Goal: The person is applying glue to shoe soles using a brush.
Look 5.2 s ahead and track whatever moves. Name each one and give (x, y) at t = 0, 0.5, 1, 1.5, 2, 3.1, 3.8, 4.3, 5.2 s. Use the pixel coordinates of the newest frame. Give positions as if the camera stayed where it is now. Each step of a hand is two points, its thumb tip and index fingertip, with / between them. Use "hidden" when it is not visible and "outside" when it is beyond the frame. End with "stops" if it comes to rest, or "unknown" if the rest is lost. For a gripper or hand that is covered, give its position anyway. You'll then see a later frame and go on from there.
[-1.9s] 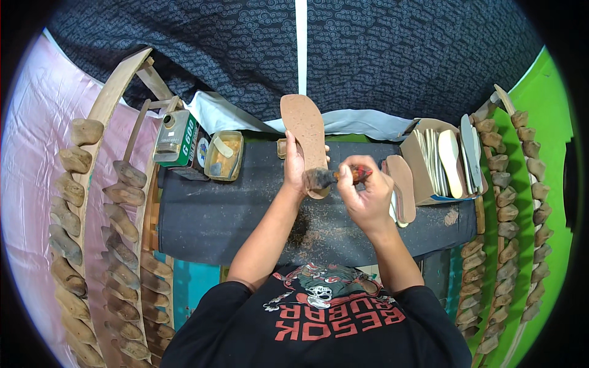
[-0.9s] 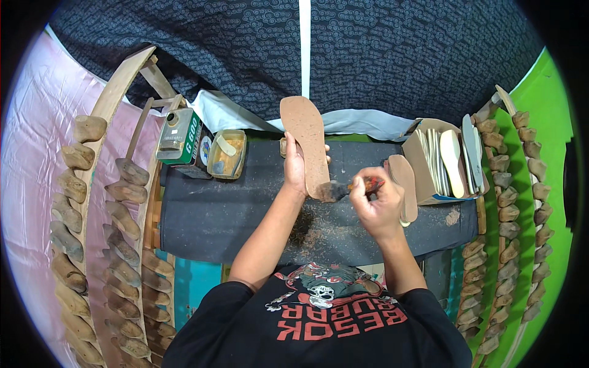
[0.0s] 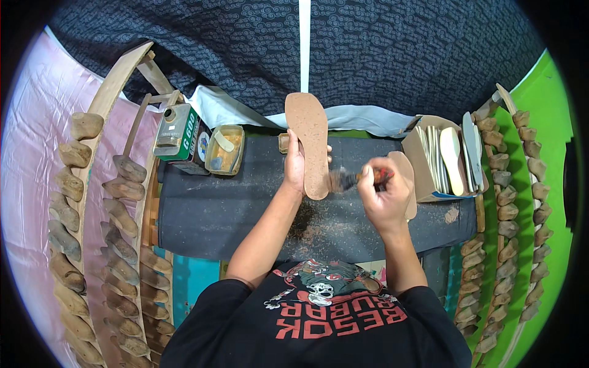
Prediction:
glue brush with red-orange handle: (360, 178) (353, 177) (346, 170) (345, 180) (348, 182) (364, 172) (355, 185) (343, 196) (357, 171)
tan shoe sole with cream underside: (312, 144) (319, 144) (318, 143) (318, 143) (316, 144) (315, 155) (316, 154) (312, 154) (318, 170)
left hand: (286, 130)/(320, 131) (291, 129)/(324, 130) (291, 129)/(325, 129) (292, 130)/(325, 130) (293, 131)/(322, 129) (292, 141)/(320, 138) (291, 142)/(320, 138) (288, 141)/(318, 139) (295, 156)/(325, 153)
right hand: (364, 167)/(367, 167) (353, 171)/(358, 169) (348, 165)/(354, 162) (352, 170)/(355, 171) (355, 171)/(358, 173) (378, 162)/(377, 165) (362, 173)/(366, 175) (350, 185)/(353, 186) (362, 162)/(364, 162)

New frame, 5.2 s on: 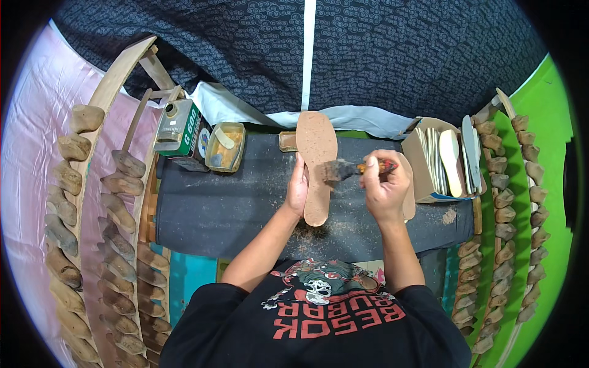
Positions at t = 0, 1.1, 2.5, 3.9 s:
glue brush with red-orange handle: (359, 169) (317, 138) (310, 142) (310, 142)
tan shoe sole with cream underside: (318, 168) (279, 203) (341, 209) (257, 339)
left hand: (296, 154)/(326, 152) (259, 193)/(285, 190) (305, 190)/(329, 202) (234, 357)/(237, 350)
right hand: (364, 161)/(366, 161) (329, 127)/(325, 130) (388, 184)/(372, 185) (249, 309)/(256, 317)

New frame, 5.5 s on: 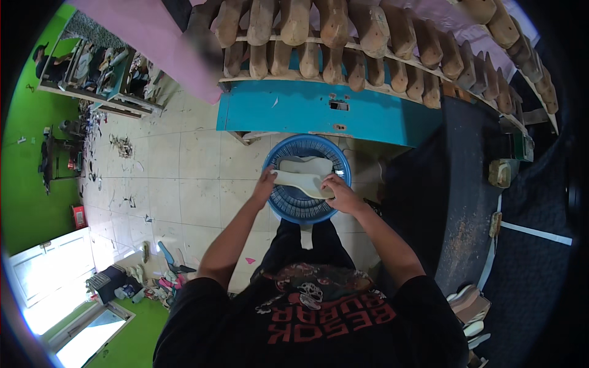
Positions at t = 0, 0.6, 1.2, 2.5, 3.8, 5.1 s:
tan shoe sole with cream underside: (303, 182) (299, 164) (301, 164) (305, 158) (305, 158) hidden
left hand: (274, 175)/(272, 168) (286, 176)/(273, 159) (297, 195)/(295, 168) (293, 203)/(291, 186) (388, 250)/(380, 246) (457, 289)/(460, 286)
right hand: (327, 200)/(324, 189) (323, 175)/(314, 164) (318, 174)/(314, 166) (349, 223)/(352, 211) (367, 282)/(366, 282) (451, 302)/(455, 309)

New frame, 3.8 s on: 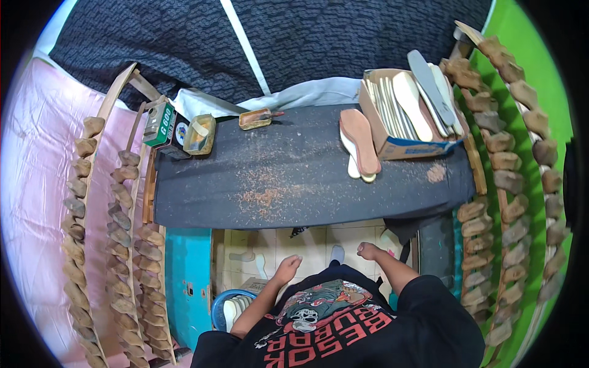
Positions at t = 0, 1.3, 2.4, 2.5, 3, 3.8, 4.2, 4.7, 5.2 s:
glue brush with red-orange handle: (271, 115) (271, 115) (271, 115) (271, 115) (276, 117) (269, 108) (275, 102) (269, 109) (266, 117)
tan shoe sole: (361, 140) (358, 131) (300, 153) (297, 159) (271, 170) (255, 170) (255, 163) (267, 160) (270, 164)
left hand: (299, 260)/(296, 267) (344, 159)/(346, 144) (278, 136)/(309, 135) (275, 143)/(304, 141) (251, 158)/(280, 153) (236, 160)/(262, 149) (238, 150)/(267, 143) (251, 147)/(282, 145) (255, 147)/(287, 147)
right hand: (357, 253)/(360, 250) (363, 164)/(377, 148) (319, 163)/(324, 154) (311, 157)/(316, 145) (282, 122)/(289, 122) (268, 106)/(271, 105) (281, 100)/(281, 100) (279, 104)/(280, 105) (276, 114)/(278, 113)

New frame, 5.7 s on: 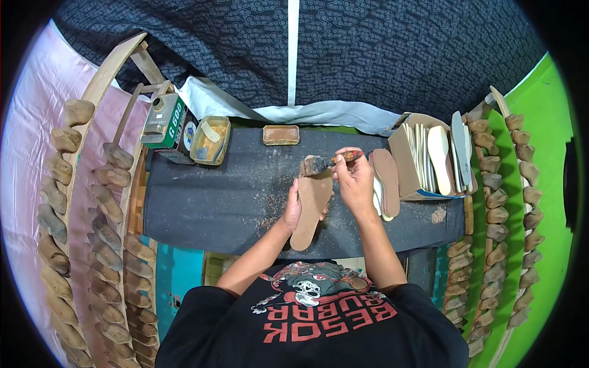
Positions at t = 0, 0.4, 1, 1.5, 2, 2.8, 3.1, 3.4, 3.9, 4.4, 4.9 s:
glue brush with red-orange handle: (332, 161) (335, 162) (356, 156) (353, 156) (349, 155) (311, 130) (302, 126) (303, 132) (303, 131) (313, 136) (318, 159)
tan shoe sole: (311, 202) (311, 202) (307, 200) (310, 200) (310, 196) (287, 192) (278, 193) (279, 191) (283, 190) (286, 185) (296, 181)
left hand: (293, 177)/(327, 183) (293, 178)/(326, 183) (290, 175)/(325, 185) (294, 175)/(328, 182) (291, 171)/(324, 175) (263, 171)/(297, 170) (252, 175)/(286, 171) (253, 172)/(286, 168) (260, 170)/(292, 167) (262, 167)/(295, 164) (273, 158)/(309, 160)
right hand: (342, 155)/(342, 155) (345, 156)/(345, 156) (359, 153)/(360, 151) (360, 154)/(360, 151) (353, 155)/(355, 151) (312, 129)/(313, 128) (302, 124)/(304, 123) (301, 129)/(304, 129) (303, 127)/(306, 130) (325, 127)/(323, 131) (323, 152)/(323, 154)

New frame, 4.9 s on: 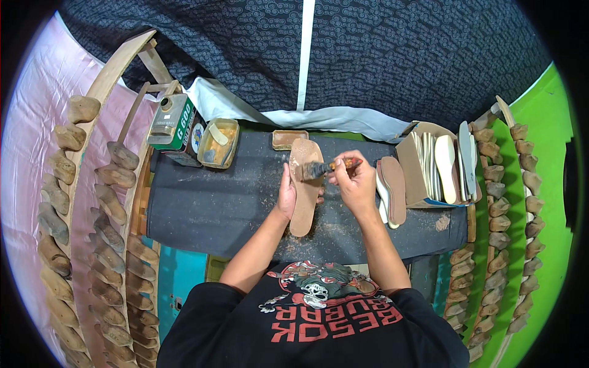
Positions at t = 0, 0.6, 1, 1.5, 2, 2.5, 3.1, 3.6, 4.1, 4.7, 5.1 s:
glue brush with red-orange handle: (331, 167) (333, 159) (329, 168) (329, 167) (337, 161) (345, 158) (348, 158) (345, 155) (342, 160) (334, 169) (353, 165)
right hand: (335, 159)/(335, 161) (339, 159)/(340, 158) (337, 165)/(339, 164) (337, 161)/(339, 161) (344, 154)/(345, 155) (345, 152)/(347, 151) (353, 155)/(356, 154) (352, 153)/(355, 152) (349, 158)/(350, 157) (339, 168)/(342, 165) (357, 161)/(359, 161)

